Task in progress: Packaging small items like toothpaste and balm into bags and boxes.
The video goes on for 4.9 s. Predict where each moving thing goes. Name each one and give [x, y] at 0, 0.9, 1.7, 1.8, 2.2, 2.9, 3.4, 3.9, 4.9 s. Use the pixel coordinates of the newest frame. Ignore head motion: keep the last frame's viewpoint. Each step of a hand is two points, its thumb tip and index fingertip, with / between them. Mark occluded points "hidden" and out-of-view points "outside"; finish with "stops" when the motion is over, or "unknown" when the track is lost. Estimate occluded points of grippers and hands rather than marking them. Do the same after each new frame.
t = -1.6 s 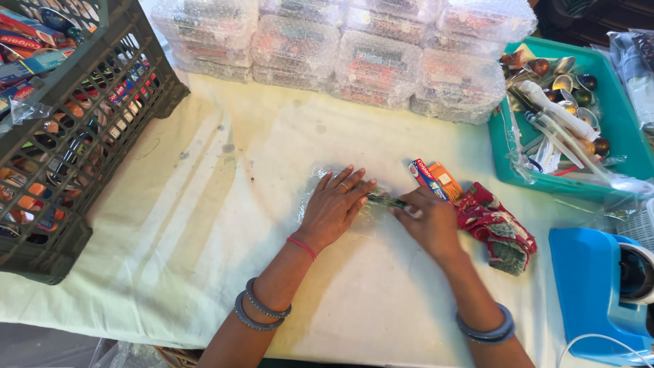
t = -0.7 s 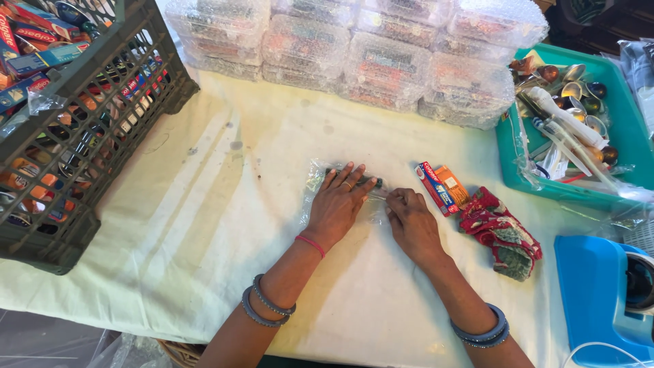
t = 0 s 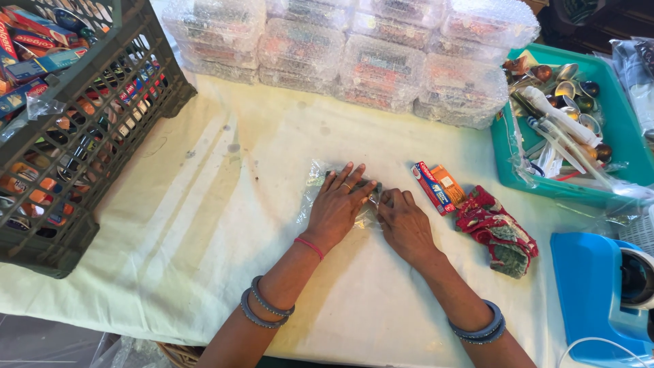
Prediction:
small black tube: [366, 185] [345, 176] stops
Colgate toothpaste carton: [432, 188] [430, 180] [413, 205] [405, 203] [365, 195] [335, 187] stops
small clear plastic bag: [341, 196] [354, 201] [352, 198] [351, 199] [352, 200] [346, 195] [346, 196] [346, 196] [353, 199]
left hand: [365, 200]/[376, 183] [348, 176]/[340, 150] [322, 159]/[321, 148] [322, 159]/[321, 148] [320, 160]/[320, 149] [295, 152]/[302, 147] [300, 154]/[307, 149] [315, 161]/[318, 164] [342, 177]/[338, 153]
right hand: [382, 219]/[379, 211] [428, 189]/[435, 179] [427, 223]/[425, 206] [416, 221]/[413, 204] [386, 211]/[385, 190] [389, 209]/[381, 195] [388, 208]/[384, 188] [391, 214]/[380, 201] [414, 200]/[412, 185]

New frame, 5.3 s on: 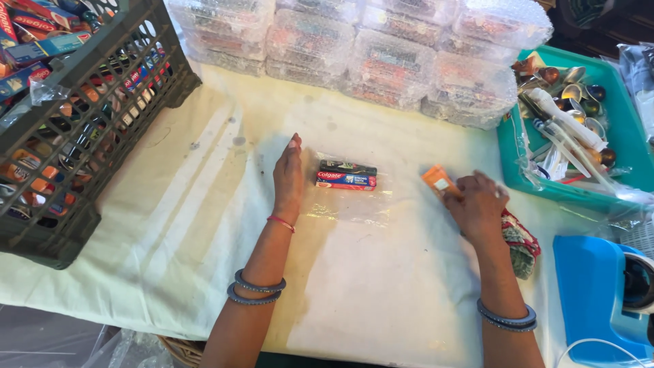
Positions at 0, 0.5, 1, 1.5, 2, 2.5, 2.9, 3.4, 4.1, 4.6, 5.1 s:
small black tube: [347, 168] [347, 168] [347, 168] [347, 168] [347, 168] [347, 168] [347, 168] [347, 168] [336, 156] [366, 160] [330, 166]
Colgate toothpaste carton: [345, 181] [345, 181] [345, 181] [345, 181] [345, 181] [345, 181] [345, 181] [345, 181] [323, 171] [360, 171] [332, 177]
orange packet: [442, 184] [415, 199] [378, 203] [343, 196] [335, 196] [335, 196] [335, 196] [335, 196] [311, 190] [348, 191] [329, 194]
small clear plastic bag: [348, 193] [349, 192] [346, 191] [344, 186] [343, 188] [341, 186] [341, 184] [344, 182] [339, 180] [351, 183] [339, 183]
left hand: [294, 145]/[297, 136] [297, 147]/[301, 139] [298, 144]/[303, 138] [299, 145]/[304, 138] [300, 144]/[305, 139] [303, 145]/[308, 140] [312, 147]/[313, 140] [331, 162]/[326, 146] [371, 192]/[365, 161] [347, 168]/[343, 141] [286, 142]/[296, 136]
right hand: [445, 197]/[459, 190] [431, 198]/[424, 194] [398, 206]/[388, 199] [384, 216]/[374, 200] [394, 210]/[377, 192] [384, 215]/[377, 203] [385, 209]/[368, 180] [385, 202]/[371, 176] [386, 199]/[375, 174] [393, 168]/[394, 161] [379, 172]/[381, 167]

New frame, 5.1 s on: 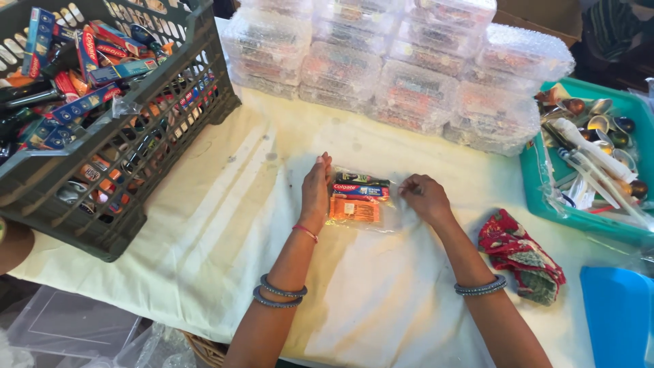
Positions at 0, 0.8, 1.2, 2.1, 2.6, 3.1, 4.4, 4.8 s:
small black tube: [362, 180] [406, 179] [405, 179] [402, 175] stops
Colgate toothpaste carton: [361, 191] [404, 190] [403, 190] [399, 186] stops
orange packet: [355, 210] [395, 204] [393, 203] stops
small clear plastic bag: [364, 200] [407, 202] [403, 201] [401, 196] [400, 191] stops
left hand: [318, 160]/[325, 155] [383, 210]/[382, 179] [379, 202]/[371, 166] [377, 204]/[371, 165] [377, 213]/[373, 173] [377, 213]/[373, 173] [375, 214]/[369, 195] [371, 211]/[364, 172]
right hand: [403, 192]/[404, 188] [455, 203]/[455, 198] [455, 198]/[444, 200] [445, 193]/[438, 191] [433, 199]/[423, 194] [429, 208]/[423, 210] [424, 212]/[415, 196] [427, 230]/[414, 218]

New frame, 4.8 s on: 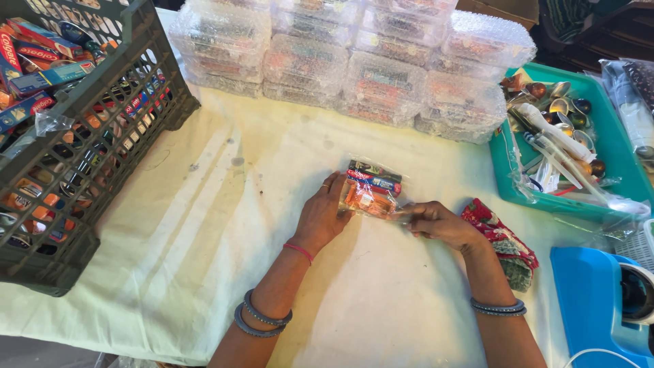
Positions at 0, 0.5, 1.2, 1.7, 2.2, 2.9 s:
left hand: [350, 213]/[340, 174] [351, 214]/[346, 182] [350, 211]/[349, 182] [361, 215]/[360, 181] [368, 227]/[370, 196] [371, 226]/[375, 196]
right hand: [408, 228]/[394, 217] [397, 231]/[389, 206] [408, 217]/[397, 198] [427, 187]/[432, 175] [417, 188]/[434, 178] [421, 173]/[427, 162]

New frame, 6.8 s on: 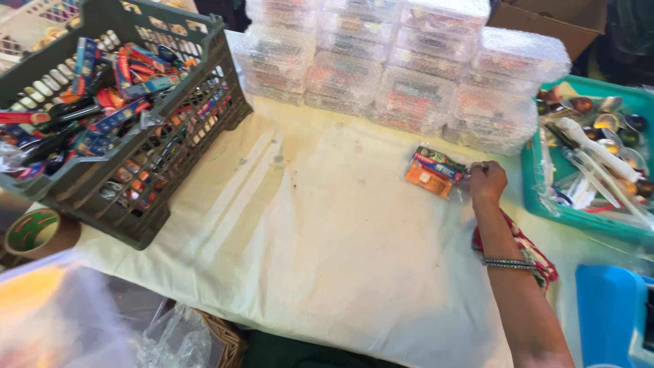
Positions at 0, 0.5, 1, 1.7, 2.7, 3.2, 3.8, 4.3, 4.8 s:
orange packet: [429, 180] [424, 167] stops
red patterned cloth: [522, 251] [501, 240] [507, 233] [363, 201] [418, 179] [411, 195] [430, 204] [441, 187] [371, 185]
translucent plastic box: hidden [372, 220] [381, 216] [391, 200] [388, 199] [382, 200] [392, 198] stops
right hand: [475, 163]/[476, 165] [483, 231]/[505, 204] [510, 241]/[514, 215] [371, 221]/[367, 199] [419, 188]/[420, 173] [420, 216]/[417, 189] [431, 206]/[436, 187] [447, 188]/[446, 162] [377, 203]/[372, 182]

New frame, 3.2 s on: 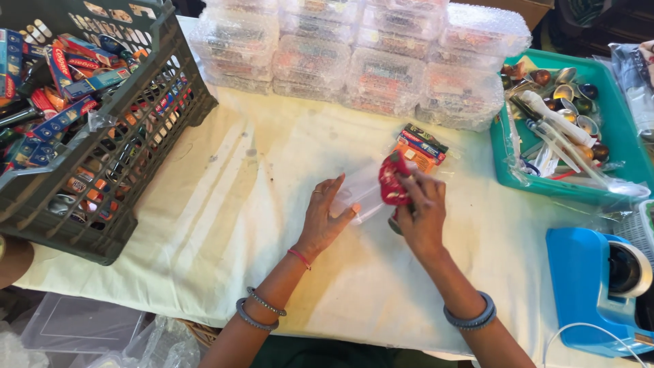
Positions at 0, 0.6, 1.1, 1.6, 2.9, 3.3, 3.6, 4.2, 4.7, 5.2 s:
red patterned cloth: [394, 184] [413, 191] [424, 173] [353, 176] [387, 200] [424, 191] [370, 206] [372, 208] [434, 194] [387, 215]
translucent plastic box: [366, 191] [375, 188] [375, 191] [371, 189] [366, 191] [369, 180] [367, 173] [363, 172] [386, 191] [345, 181]
left hand: [356, 208]/[341, 174] [335, 173]/[342, 194] [364, 236]/[334, 167] [359, 231]/[325, 166] [357, 233]/[326, 167] [356, 211]/[318, 161] [354, 206]/[317, 164] [348, 202]/[314, 163] [357, 228]/[336, 163] [317, 179]/[295, 163]
right hand: [405, 205]/[402, 178] [416, 193]/[419, 174] [429, 174]/[428, 148] [361, 194]/[354, 173] [399, 218]/[385, 196] [429, 197]/[429, 173] [382, 225]/[371, 195] [386, 224]/[375, 197] [442, 183]/[428, 177] [394, 200]/[400, 176]

